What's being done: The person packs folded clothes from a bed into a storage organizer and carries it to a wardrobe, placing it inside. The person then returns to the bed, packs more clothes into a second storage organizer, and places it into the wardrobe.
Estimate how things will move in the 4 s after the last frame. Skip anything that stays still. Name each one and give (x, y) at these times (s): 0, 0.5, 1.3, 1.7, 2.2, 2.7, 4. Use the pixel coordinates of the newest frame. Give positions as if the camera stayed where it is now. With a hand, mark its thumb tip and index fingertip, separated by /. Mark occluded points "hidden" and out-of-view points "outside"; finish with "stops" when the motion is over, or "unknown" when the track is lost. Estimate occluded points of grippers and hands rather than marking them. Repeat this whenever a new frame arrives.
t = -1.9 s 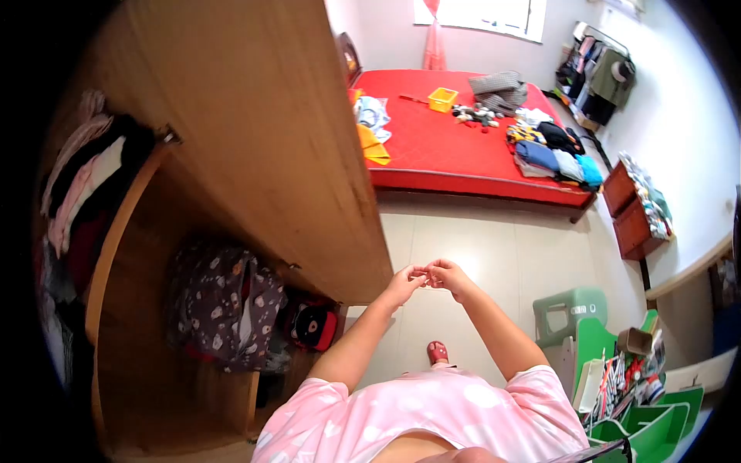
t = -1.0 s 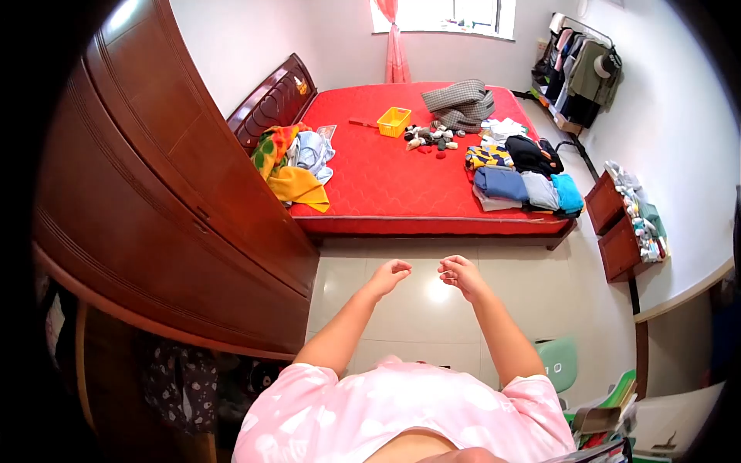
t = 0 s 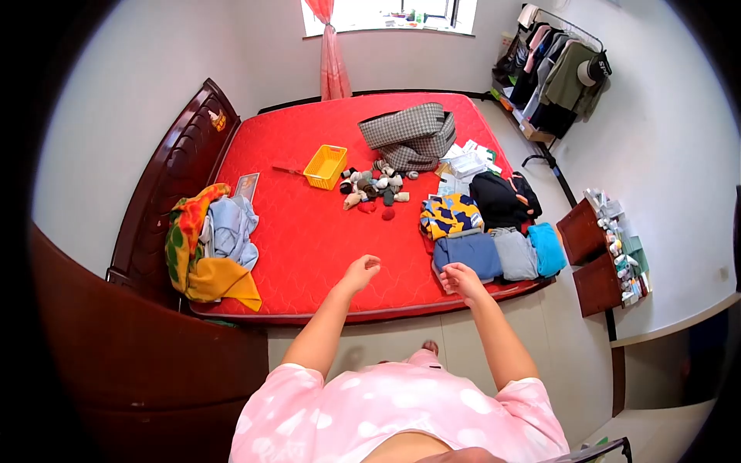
houndstooth fabric storage organizer: (402, 125) (402, 125) (402, 125) (403, 122) (397, 137) (381, 211) (365, 242)
left hand: (379, 267)/(379, 261) (384, 200)/(384, 198) (397, 181)/(397, 181) (389, 184)/(389, 183) (365, 154)/(360, 175) (348, 242)/(333, 243) (350, 250)/(342, 247)
right hand: (448, 267)/(445, 269) (433, 168)/(430, 170) (425, 112)/(424, 98) (424, 120)/(424, 117) (439, 130)/(436, 125) (421, 200)/(416, 196) (436, 258)/(435, 243)

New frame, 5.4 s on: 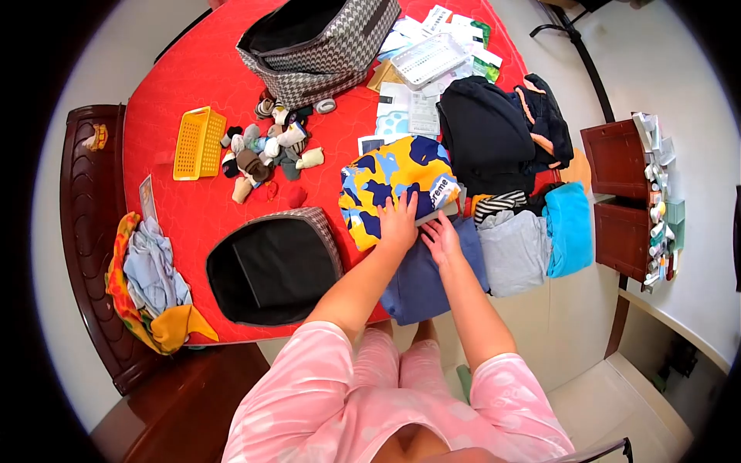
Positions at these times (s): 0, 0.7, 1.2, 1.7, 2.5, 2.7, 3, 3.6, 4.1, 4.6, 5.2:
folded yellow-blue camouflage and grey clothes: (398, 189) (391, 182) (335, 206) (258, 287) (258, 267) (253, 270) (262, 268) stops
folded red printed and teddy-bear clothes: hidden hidden hidden (401, 196) (401, 196) (401, 196) (401, 196) (401, 196) (401, 196) (406, 195) (384, 179)
left hand: (413, 228)/(414, 193) (399, 203)/(402, 184) (349, 255)/(336, 223) (270, 316)/(250, 299) (232, 276)/(231, 270) (247, 283)/(236, 270) (256, 282)/(245, 265) (256, 283)/(248, 270) (365, 227)/(347, 212) (378, 211)/(354, 215) (347, 188)/(321, 177)
right hand: (440, 212)/(432, 211) (416, 191)/(415, 187) (363, 224)/(364, 207) (262, 296)/(265, 276) (239, 274)/(253, 256) (249, 281)/(243, 259) (269, 287)/(256, 265) (279, 279)/(275, 263) (443, 214)/(451, 200) (439, 203)/(461, 184) (431, 178)/(438, 175)

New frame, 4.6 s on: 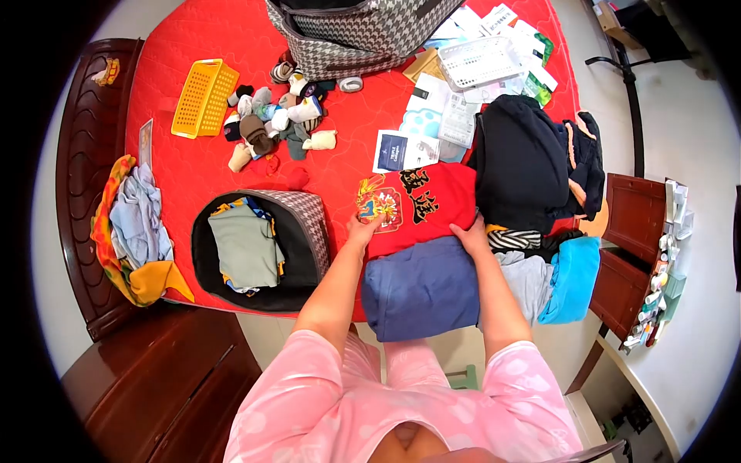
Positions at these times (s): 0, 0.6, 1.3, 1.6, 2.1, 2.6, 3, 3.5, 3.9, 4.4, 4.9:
folded red printed and teddy-bear clothes: (417, 207) (399, 189) (380, 194) (380, 197) (374, 203) (351, 232) (244, 274) (246, 250) (242, 243) (243, 247) (226, 252)
left hand: (383, 217)/(356, 213) (354, 187)/(328, 169) (387, 220)/(364, 206) (392, 207)/(366, 197) (389, 206)/(365, 198) (356, 258)/(331, 228) (238, 305)/(222, 272) (222, 250)/(235, 240) (216, 254)/(202, 240) (215, 258)/(217, 241) (201, 292)/(191, 283)
right hand: (450, 224)/(479, 208) (451, 199)/(459, 198) (397, 180)/(407, 165) (400, 193)/(402, 170) (393, 204)/(390, 180) (358, 255)/(361, 225) (242, 301)/(240, 274) (229, 268)/(234, 246) (226, 270)/(225, 253) (234, 252)/(237, 229) (221, 287)/(204, 270)

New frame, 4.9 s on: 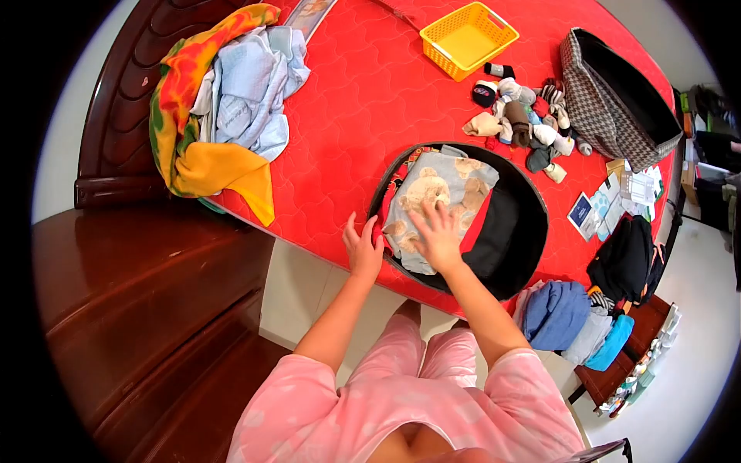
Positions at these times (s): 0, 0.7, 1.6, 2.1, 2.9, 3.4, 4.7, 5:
folded blue and pink clothes: (556, 315) (556, 315) (561, 316) (556, 301) (568, 302) (607, 287) (452, 228) (452, 229)
left hand: (378, 235)/(372, 217) (392, 251)/(387, 245) (571, 352)/(588, 339) (560, 338)/(579, 321) (575, 331)/(591, 311) (594, 347)/(613, 318) (430, 231)/(411, 209) (429, 231)/(411, 210)
right hand: (418, 243)/(414, 213) (407, 248)/(407, 222) (561, 352)/(555, 348) (573, 346)/(570, 339) (593, 332)/(587, 320) (607, 352)/(622, 324) (494, 225)/(516, 221) (484, 233)/(499, 227)

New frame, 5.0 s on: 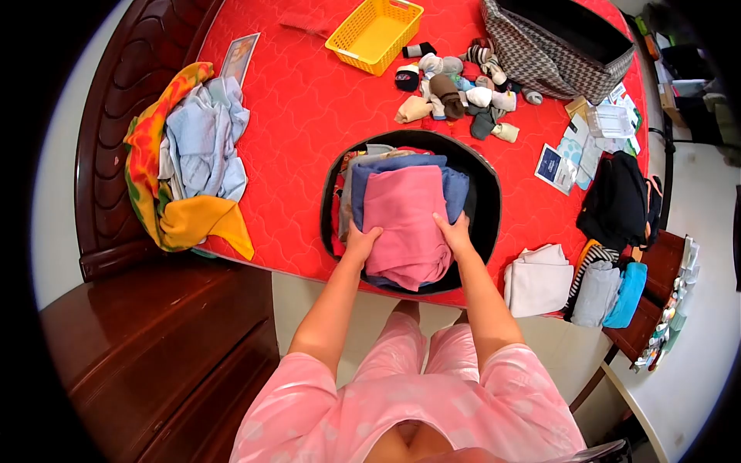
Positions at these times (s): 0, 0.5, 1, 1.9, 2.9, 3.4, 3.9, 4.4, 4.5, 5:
folded red printed and teddy-bear clothes: (348, 192) (348, 192) (348, 192) (348, 192) (388, 207) (390, 205) (383, 204) stops
folded blue and pink clothes: (408, 220) (458, 225) (459, 220) stops
left hand: (378, 228)/(359, 213) (439, 233)/(422, 209) (447, 220)/(438, 206) (454, 217)/(435, 197) (331, 208)/(325, 193) (344, 202)/(327, 185) (467, 221)/(476, 201) (484, 226)/(497, 206) (493, 226)/(505, 206) (485, 246)/(492, 218)
right hand: (434, 216)/(454, 206) (486, 231)/(499, 225) (482, 231)/(496, 224) (507, 218)/(509, 223) (399, 197)/(431, 181) (401, 201)/(415, 183) (485, 221)/(487, 203) (519, 205)/(526, 201) (516, 205)/(518, 211) (494, 260)/(499, 267)

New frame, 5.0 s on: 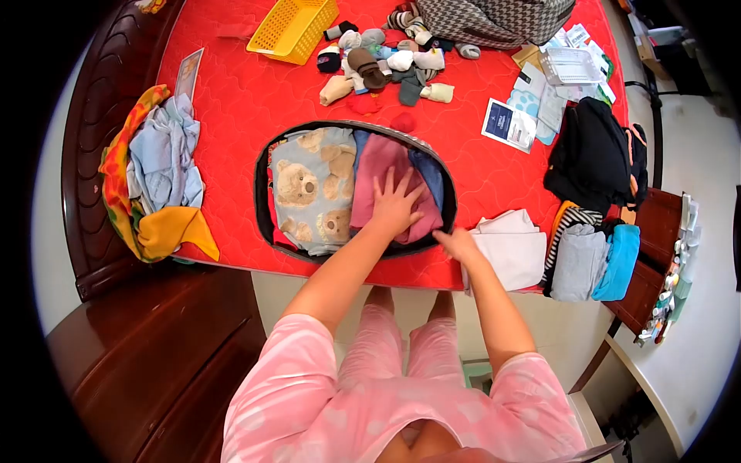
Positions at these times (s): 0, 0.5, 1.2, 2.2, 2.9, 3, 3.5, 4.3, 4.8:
folded white and brown clothes: (508, 250) (508, 250) (508, 250) (509, 260) (513, 225) (460, 209) (364, 206) (379, 192) (376, 192)
left hand: (420, 218)/(423, 186) (402, 241)/(404, 205) (439, 232)/(437, 205) (513, 252)/(499, 238) (487, 240)/(465, 213) (424, 225)/(406, 201) (335, 215)/(327, 209) (391, 254)/(398, 212) (373, 239)/(372, 200)
right hand: (434, 233)/(446, 241) (433, 225)/(440, 233) (479, 244)/(479, 245) (521, 270)/(509, 271) (538, 241)/(532, 225) (493, 222)/(494, 200) (394, 196)/(396, 194) (422, 270)/(419, 260) (397, 263)/(402, 264)

